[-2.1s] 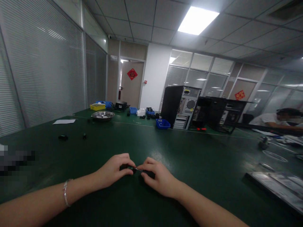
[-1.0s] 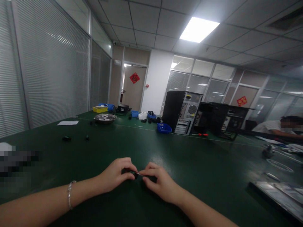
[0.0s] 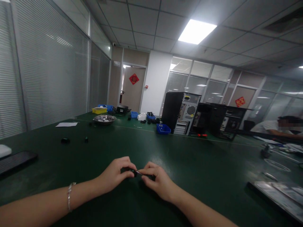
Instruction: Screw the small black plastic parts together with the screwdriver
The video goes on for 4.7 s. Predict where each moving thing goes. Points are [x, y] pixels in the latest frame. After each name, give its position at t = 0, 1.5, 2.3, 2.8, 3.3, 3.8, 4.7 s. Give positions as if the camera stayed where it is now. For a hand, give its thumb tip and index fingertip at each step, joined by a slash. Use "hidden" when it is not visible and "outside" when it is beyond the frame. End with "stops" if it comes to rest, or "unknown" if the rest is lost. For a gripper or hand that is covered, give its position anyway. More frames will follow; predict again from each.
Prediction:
small screwdriver: [144, 175] [150, 172] [151, 173] [152, 172] [152, 174] [153, 172] [149, 174]
black plastic shell: [133, 173] [132, 170] [133, 181] stops
left hand: [135, 173]/[137, 172] [135, 173]/[136, 165] [130, 186]/[139, 172] [132, 183]/[134, 180] [132, 183]/[133, 183] [130, 182]/[134, 177] [130, 181]/[132, 182]
right hand: [142, 177]/[135, 174] [146, 174]/[139, 168] [148, 175]/[141, 169] [148, 175]/[141, 168] [148, 176]/[141, 170] [149, 175]/[142, 169] [145, 178]/[139, 172]

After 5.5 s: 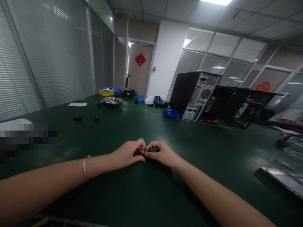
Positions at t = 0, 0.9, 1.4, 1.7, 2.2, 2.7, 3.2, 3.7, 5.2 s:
small screwdriver: [153, 149] [165, 144] [162, 150] [160, 151] [163, 150] [163, 151] [161, 154] [158, 152] [160, 157]
black plastic shell: [141, 152] [146, 157] [148, 157] [148, 157] [146, 156] [146, 155] stops
left hand: [145, 162]/[146, 152] [145, 161]/[148, 158] [144, 160]/[149, 161] [144, 160]/[150, 159] [144, 160]/[149, 157] [142, 156]/[149, 156] [142, 156]/[146, 154] [147, 157]/[148, 153] [146, 157]/[148, 154]
right hand: [145, 155]/[146, 154] [160, 145]/[157, 147] [158, 153]/[156, 150] [157, 154]/[154, 152] [161, 153]/[156, 151] [161, 154]/[155, 150] [159, 156]/[152, 152] [161, 152]/[153, 151] [156, 158]/[149, 154]

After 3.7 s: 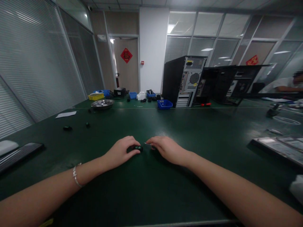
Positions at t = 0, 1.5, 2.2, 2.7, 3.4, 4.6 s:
left hand: [140, 152]/[141, 148] [139, 152]/[141, 149] [139, 149]/[141, 146] [134, 145]/[138, 141] [133, 152]/[139, 148] [136, 151]/[139, 149]
right hand: [153, 144]/[146, 145] [148, 151]/[141, 149] [147, 148]/[141, 146] [149, 146]/[145, 145] [153, 152]/[149, 148] [146, 152]/[137, 151]

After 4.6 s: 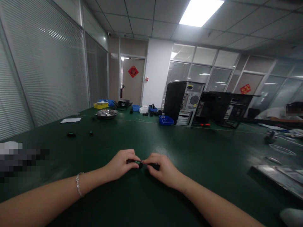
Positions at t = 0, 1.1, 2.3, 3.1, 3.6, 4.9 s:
small screwdriver: [151, 165] [156, 160] [154, 164] [156, 161] [156, 161] hidden
black plastic shell: [138, 164] [139, 166] [140, 164] [137, 165] [103, 139] hidden
left hand: [139, 166]/[142, 165] [138, 170]/[141, 163] [134, 161]/[139, 164] [135, 162]/[139, 165] [101, 140]/[103, 141] [95, 136]/[99, 134]
right hand: [149, 168]/[141, 166] [153, 162]/[146, 157] [152, 167]/[144, 162] [152, 163]/[145, 159] [153, 164]/[146, 160] unknown

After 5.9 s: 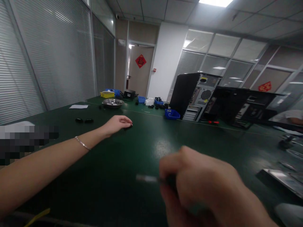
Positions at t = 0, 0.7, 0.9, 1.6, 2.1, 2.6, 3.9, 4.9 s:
small screwdriver: [167, 181] [160, 148] [158, 150] [158, 151] [160, 147] [161, 150] [162, 148] [163, 148]
black plastic shell: [128, 126] [147, 152] stops
small green circuit board: hidden hidden hidden hidden hidden [144, 148] [139, 148] [151, 144]
left hand: [130, 126]/[131, 124] [148, 155]/[149, 150] [147, 152]/[148, 149] [146, 150]/[148, 148] [147, 152]/[149, 146] [147, 153]/[148, 149] [141, 153]/[142, 149] [151, 143]/[149, 140]
right hand: [159, 164]/[161, 168] [155, 152]/[153, 148] [156, 153]/[153, 150] [155, 154]/[151, 151] [155, 149]/[152, 147] [159, 153]/[154, 151] [160, 150]/[156, 149] [155, 148]/[154, 144]

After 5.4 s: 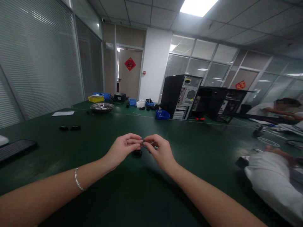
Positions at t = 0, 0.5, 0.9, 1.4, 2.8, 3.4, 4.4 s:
small screwdriver: [154, 146] [155, 145] [156, 147] [149, 153] [147, 158] [152, 151] [154, 146]
black plastic shell: [137, 153] [137, 153] [136, 155] [132, 156] [133, 157] [101, 127] hidden
small green circuit board: [143, 141] [145, 143] [146, 147] [138, 152] hidden hidden hidden
left hand: [143, 146]/[142, 139] [137, 147]/[146, 140] [134, 159]/[143, 155] [136, 168]/[138, 156] [139, 171]/[138, 157] [107, 131]/[106, 126] [108, 119]/[107, 116]
right hand: [145, 144]/[144, 141] [147, 143]/[146, 139] [147, 145]/[147, 140] [141, 155]/[139, 150] [139, 162]/[138, 161] [145, 151]/[143, 153] [153, 150]/[151, 147]

